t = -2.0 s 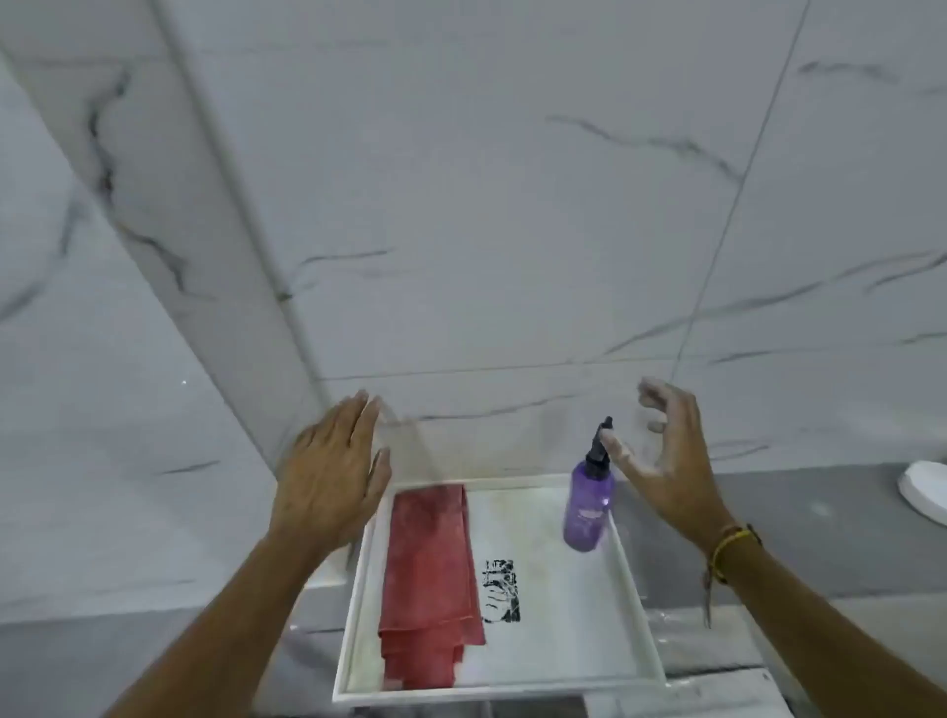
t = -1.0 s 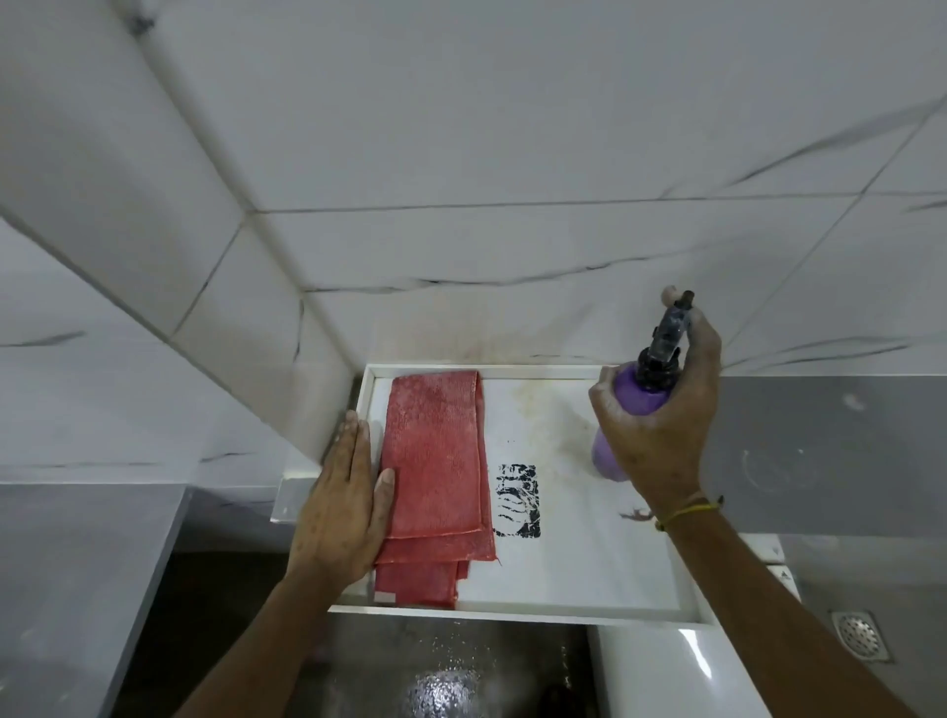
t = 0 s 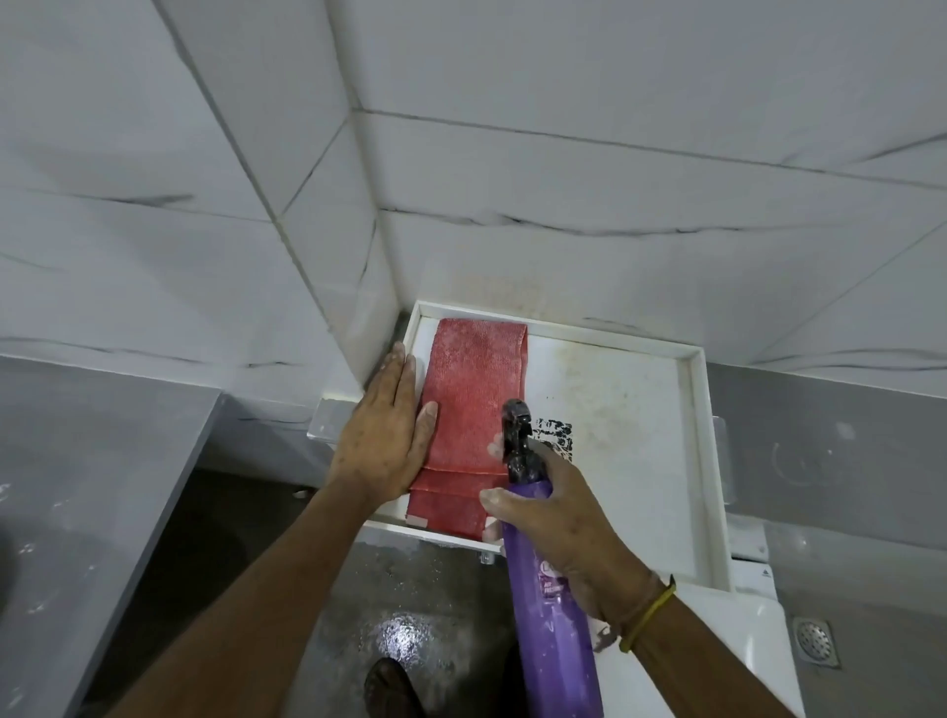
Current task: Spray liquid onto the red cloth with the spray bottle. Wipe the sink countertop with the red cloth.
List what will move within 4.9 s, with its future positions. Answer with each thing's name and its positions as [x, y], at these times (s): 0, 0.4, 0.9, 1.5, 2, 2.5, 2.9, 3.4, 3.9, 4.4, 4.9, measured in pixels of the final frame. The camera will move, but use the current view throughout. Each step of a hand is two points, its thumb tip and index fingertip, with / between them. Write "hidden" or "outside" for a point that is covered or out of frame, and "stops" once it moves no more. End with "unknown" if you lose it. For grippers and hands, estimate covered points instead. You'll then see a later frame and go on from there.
purple spray bottle: [547, 580] [544, 569] [554, 542] [553, 521] [562, 551] [574, 550] [655, 365] [653, 346] [666, 354] [666, 354] hidden
red cloth: [468, 422] [468, 422] [468, 422] [468, 422] [468, 422] [468, 422] [468, 422] [477, 427] [479, 416] [387, 457] [94, 495]
left hand: [436, 401]/[409, 352] [438, 402]/[411, 352] [438, 401]/[409, 350] [439, 403]/[410, 350] [438, 403]/[409, 348] [441, 403]/[412, 350] [438, 397]/[432, 370] [459, 339]/[430, 344] [482, 330]/[483, 334] [367, 405]/[378, 383] outside
right hand: [478, 492]/[482, 455] [479, 479]/[481, 459] [486, 447]/[487, 432] [489, 417]/[485, 401] [488, 443]/[484, 435] [504, 439]/[517, 400] [625, 310]/[699, 262] [621, 311]/[701, 263] [648, 408]/[727, 372] [381, 430]/[366, 374] [48, 422]/[10, 411]

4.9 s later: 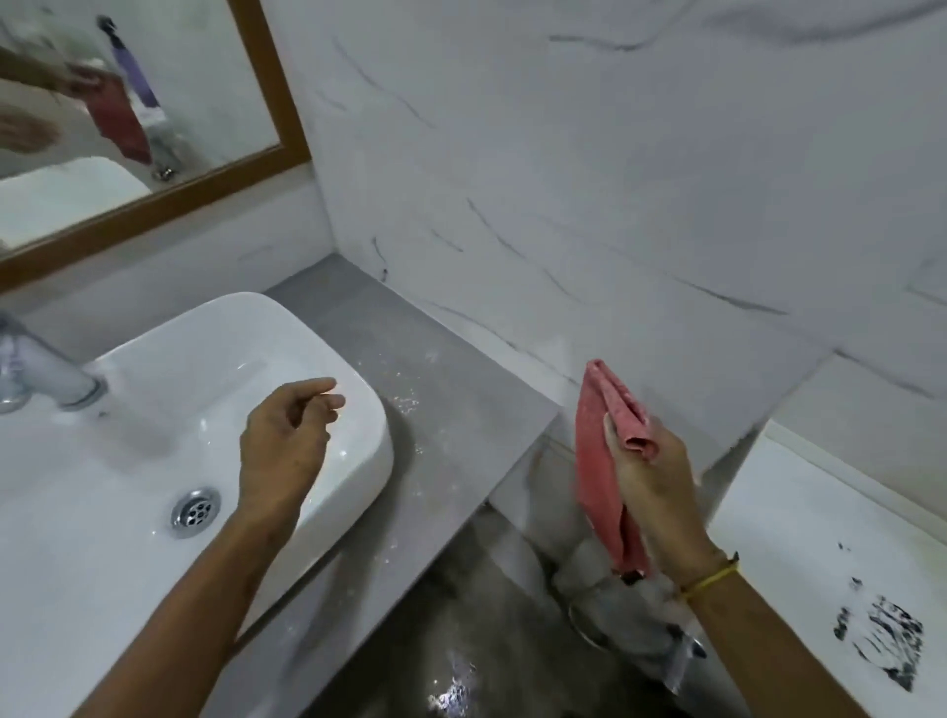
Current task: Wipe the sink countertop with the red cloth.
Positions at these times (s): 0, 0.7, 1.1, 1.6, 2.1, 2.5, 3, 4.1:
red cloth: [604, 462] [411, 355] [433, 388] [434, 401] [449, 420] [480, 411] [489, 422] [386, 550]
left hand: [329, 399]/[346, 382] [327, 315]/[272, 302] [326, 312]/[272, 298] [324, 318]/[269, 305] [325, 317]/[268, 304] [325, 315]/[269, 304] [326, 314]/[268, 305] [440, 571]/[402, 552]
right hand: [608, 405]/[595, 390] [375, 372]/[380, 340] [392, 424]/[377, 390] [384, 436]/[367, 406] [407, 451]/[388, 416] [454, 425]/[449, 393] [474, 460]/[465, 414] [337, 437]/[343, 386]

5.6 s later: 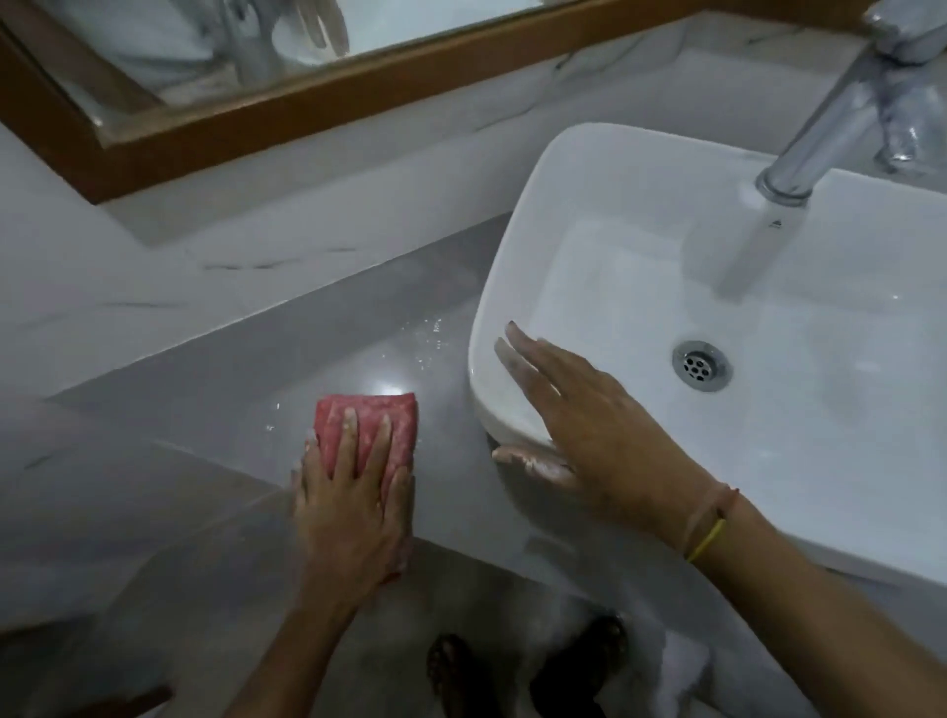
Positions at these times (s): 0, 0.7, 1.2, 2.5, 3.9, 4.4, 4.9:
red cloth: [364, 452] [344, 447] [399, 393] [215, 421] [366, 382] [407, 429] [383, 435]
left hand: [396, 472]/[381, 419] [356, 466]/[357, 419] [477, 365]/[478, 328] [218, 407]/[209, 390] [396, 333]/[393, 304] [408, 349]/[367, 354] [379, 392]/[379, 379]
right hand: [489, 452]/[498, 338] [474, 429]/[483, 336] [476, 432]/[480, 337] [475, 438]/[480, 338] [473, 434]/[483, 340] [423, 502]/[431, 444] [393, 470]/[438, 453]

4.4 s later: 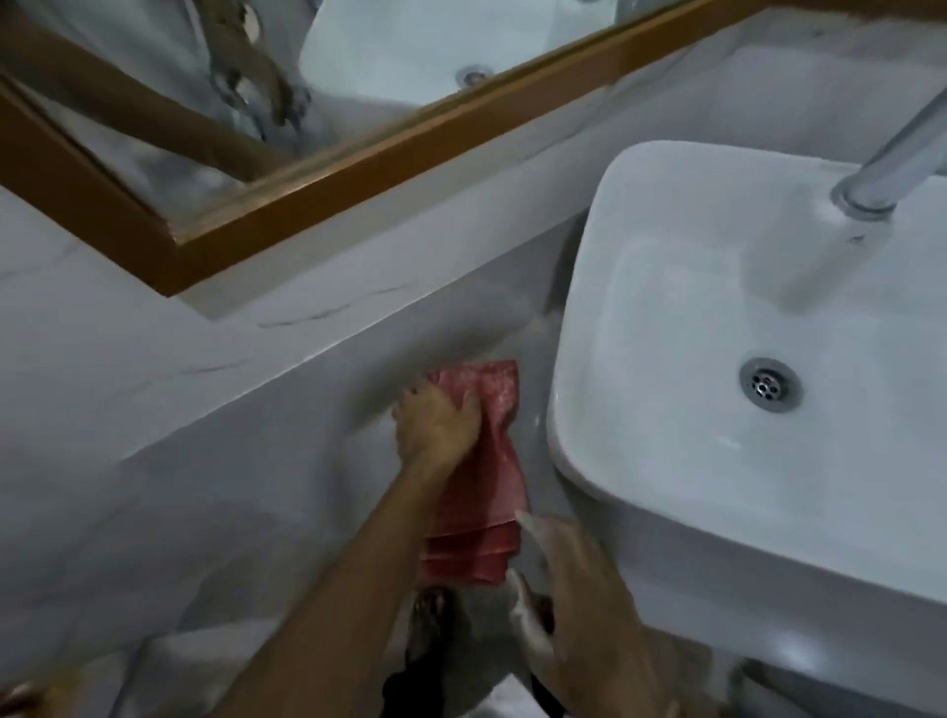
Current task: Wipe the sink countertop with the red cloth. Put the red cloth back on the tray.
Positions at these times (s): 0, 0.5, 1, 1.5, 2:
red cloth: [473, 471] [455, 485] outside outside outside
left hand: [469, 392]/[425, 394] [451, 447]/[451, 434] [660, 706]/[688, 678] unknown
right hand: [518, 571]/[519, 510] [466, 517]/[506, 494] outside outside outside

